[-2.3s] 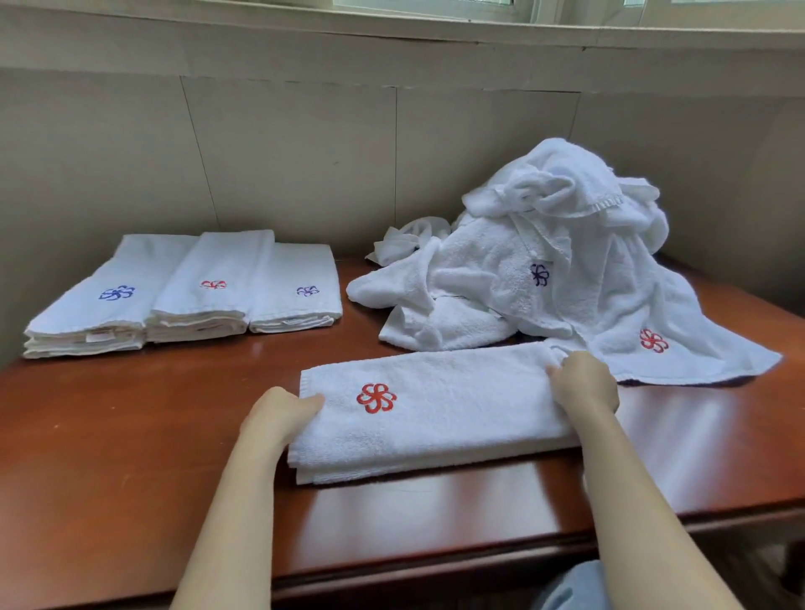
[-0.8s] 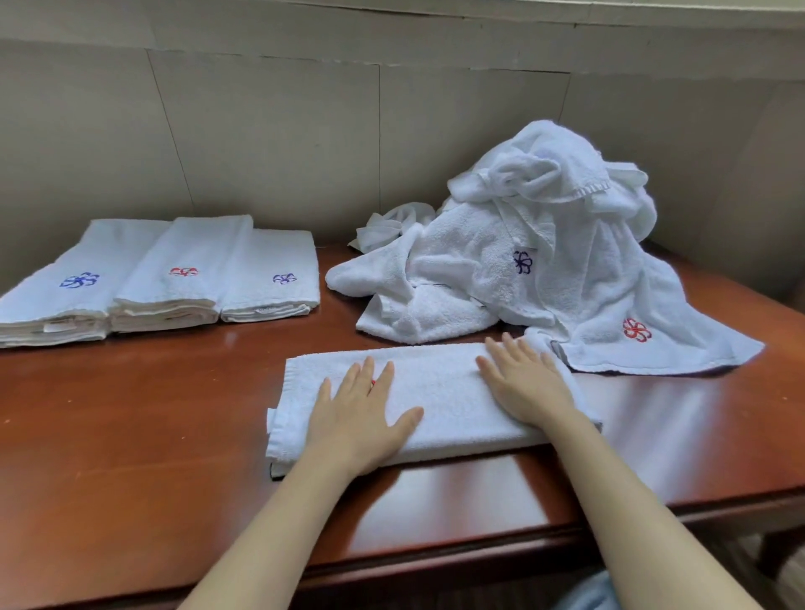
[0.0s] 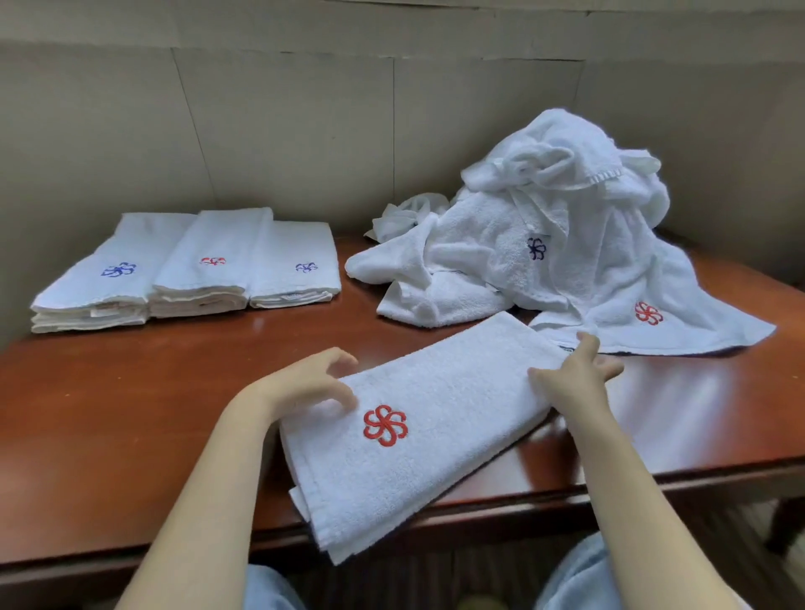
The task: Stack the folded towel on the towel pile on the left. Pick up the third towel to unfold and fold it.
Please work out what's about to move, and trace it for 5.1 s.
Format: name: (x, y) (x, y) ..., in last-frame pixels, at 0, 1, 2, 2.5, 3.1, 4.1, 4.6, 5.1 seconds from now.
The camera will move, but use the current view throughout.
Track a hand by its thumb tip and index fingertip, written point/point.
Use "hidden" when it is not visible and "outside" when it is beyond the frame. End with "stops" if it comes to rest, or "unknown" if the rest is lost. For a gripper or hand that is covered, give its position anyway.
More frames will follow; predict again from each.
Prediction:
white towel with red flower: (421, 425) (295, 251) (303, 259) (298, 247) stops
white towel with blue flower: (563, 151) (563, 151) (563, 151) (563, 151) (563, 151) (567, 152) (522, 186) (396, 331)
white towel with red flower: (639, 287) hidden hidden hidden (648, 280) (631, 284) (611, 297) (611, 297)
left hand: (351, 403)/(361, 373) (258, 258)/(257, 243) (278, 265)/(261, 247) (236, 291)/(239, 283) (541, 342)/(551, 321) (528, 356)/(530, 367) (482, 205)/(490, 226) (312, 402)/(353, 396)
right hand: (537, 369)/(576, 338) (315, 236)/(328, 235) (266, 234)/(257, 227) (257, 292)/(248, 282) (596, 348)/(598, 349) (618, 204)/(619, 173) (499, 257)/(507, 264) (472, 295)/(464, 298)

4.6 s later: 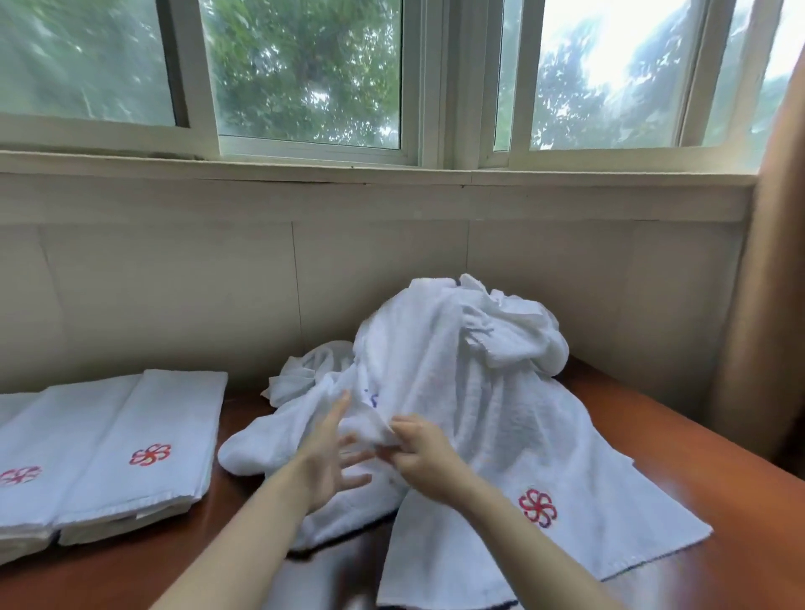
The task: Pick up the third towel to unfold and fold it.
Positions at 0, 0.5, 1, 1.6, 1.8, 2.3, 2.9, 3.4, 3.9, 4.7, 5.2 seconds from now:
white towel with blue flower: (405, 358) (248, 578) outside outside outside (40, 396) outside outside outside outside outside
left hand: (355, 392)/(370, 411) outside outside outside outside outside outside outside outside outside outside
right hand: (379, 454)/(391, 459) (322, 546)/(309, 557) outside outside outside (268, 225)/(266, 229) outside outside outside outside outside

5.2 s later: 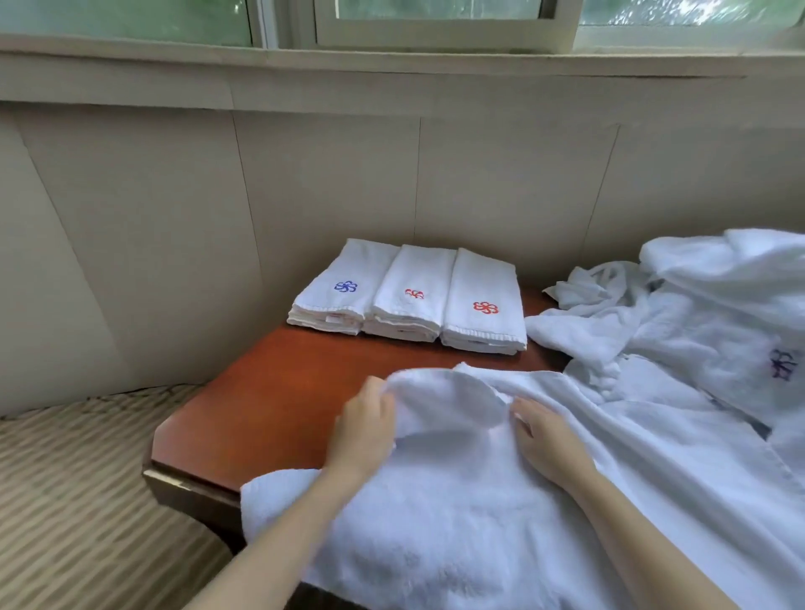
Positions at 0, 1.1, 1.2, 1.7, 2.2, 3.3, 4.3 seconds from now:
white towel with blue flower: (522, 503) (532, 439) (539, 425) (524, 457) (511, 466) (502, 468) (500, 494)
left hand: (380, 395)/(385, 404) (362, 308)/(365, 305) (356, 302)/(361, 296) (342, 395)/(326, 368) (338, 401)/(338, 365) (314, 304)/(310, 292) (320, 396)/(322, 373)
right hand: (523, 422)/(513, 418) (771, 341)/(768, 344) (776, 334)/(776, 328) (730, 504)/(727, 487) (637, 460)/(656, 423) (765, 375)/(748, 363) (685, 482)/(689, 448)

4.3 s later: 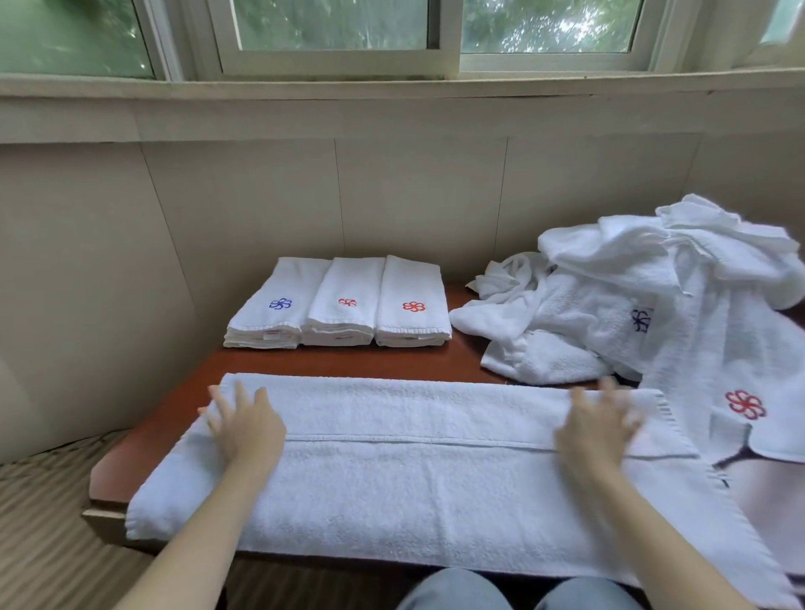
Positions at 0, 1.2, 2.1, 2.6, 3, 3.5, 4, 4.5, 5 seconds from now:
white towel with blue flower: (434, 465) (422, 468) (426, 462) (434, 467) (429, 468) (430, 454) (400, 408) (404, 410) (408, 413)
left hand: (262, 410)/(262, 389) (320, 394)/(310, 375) (489, 416)/(472, 387) (489, 440)/(493, 419) (389, 576)/(406, 493) (279, 424)/(288, 429) (256, 354)/(261, 361) (275, 354)/(275, 360) (240, 371)/(239, 366)
right hand: (576, 425)/(578, 398) (404, 413)/(408, 385) (654, 428)/(655, 408) (655, 468)/(647, 457) (521, 526)/(505, 469) (455, 498)/(437, 477) (493, 380)/(497, 383) (506, 385)/(507, 390) (527, 384)/(524, 385)

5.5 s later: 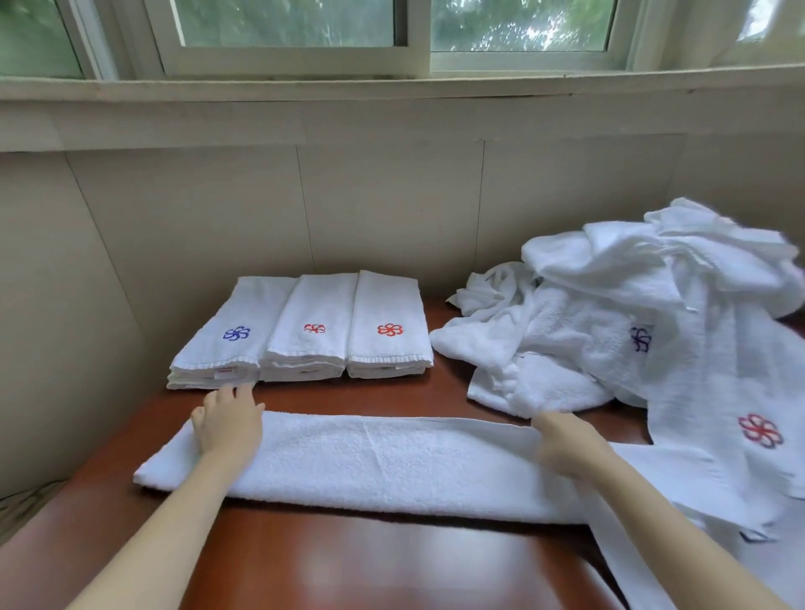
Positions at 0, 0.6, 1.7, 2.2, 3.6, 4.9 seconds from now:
white towel with blue flower: (409, 468) (421, 482) (441, 491) (426, 491) (529, 503) (589, 500)
left hand: (255, 398)/(244, 389) (392, 445)/(391, 420) (321, 430)/(322, 437) (279, 416)/(276, 419) (440, 506)/(456, 470) (475, 464)/(435, 436)
right hand: (548, 445)/(538, 441) (723, 463)/(720, 467) (426, 451)/(418, 441) (422, 448)/(403, 430) (473, 402)/(452, 431) (695, 469)/(696, 433)

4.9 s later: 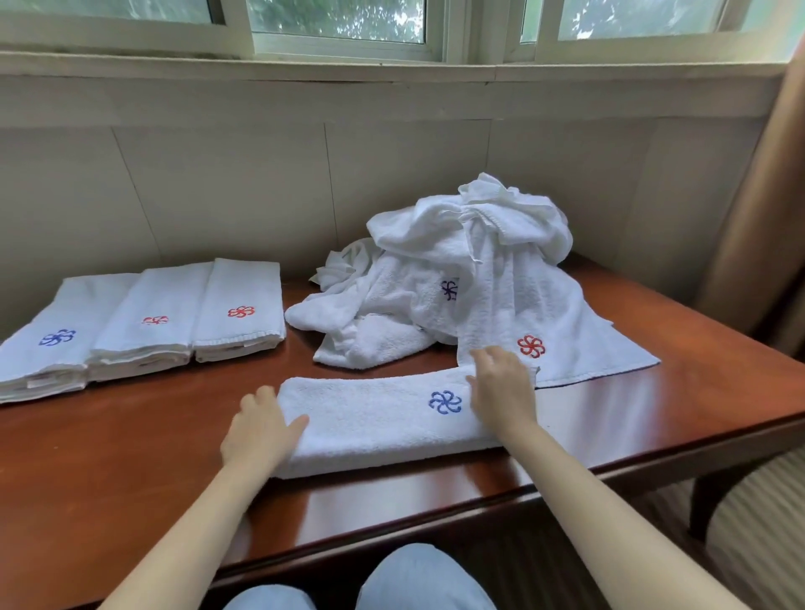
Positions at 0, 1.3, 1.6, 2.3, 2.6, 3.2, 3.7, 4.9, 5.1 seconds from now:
white towel with blue flower: (396, 419) (385, 419) (319, 422) (272, 443) (145, 378) (44, 310) (58, 309) (66, 317) (60, 317)
left hand: (303, 411)/(269, 396) (303, 418)/(279, 426) (211, 403)/(182, 416) (242, 404)/(249, 378) (89, 321)/(95, 308) outside/(4, 345) (4, 336)/(16, 334) (42, 350)/(70, 324) (38, 356)/(68, 335)
right hand: (469, 378)/(471, 352) (466, 393)/(472, 370) (369, 434)/(377, 403) (280, 382)/(286, 352) (169, 322)/(175, 288) (94, 304)/(96, 294) (115, 294)/(124, 280) (96, 284)/(127, 276) (89, 289)/(121, 273)

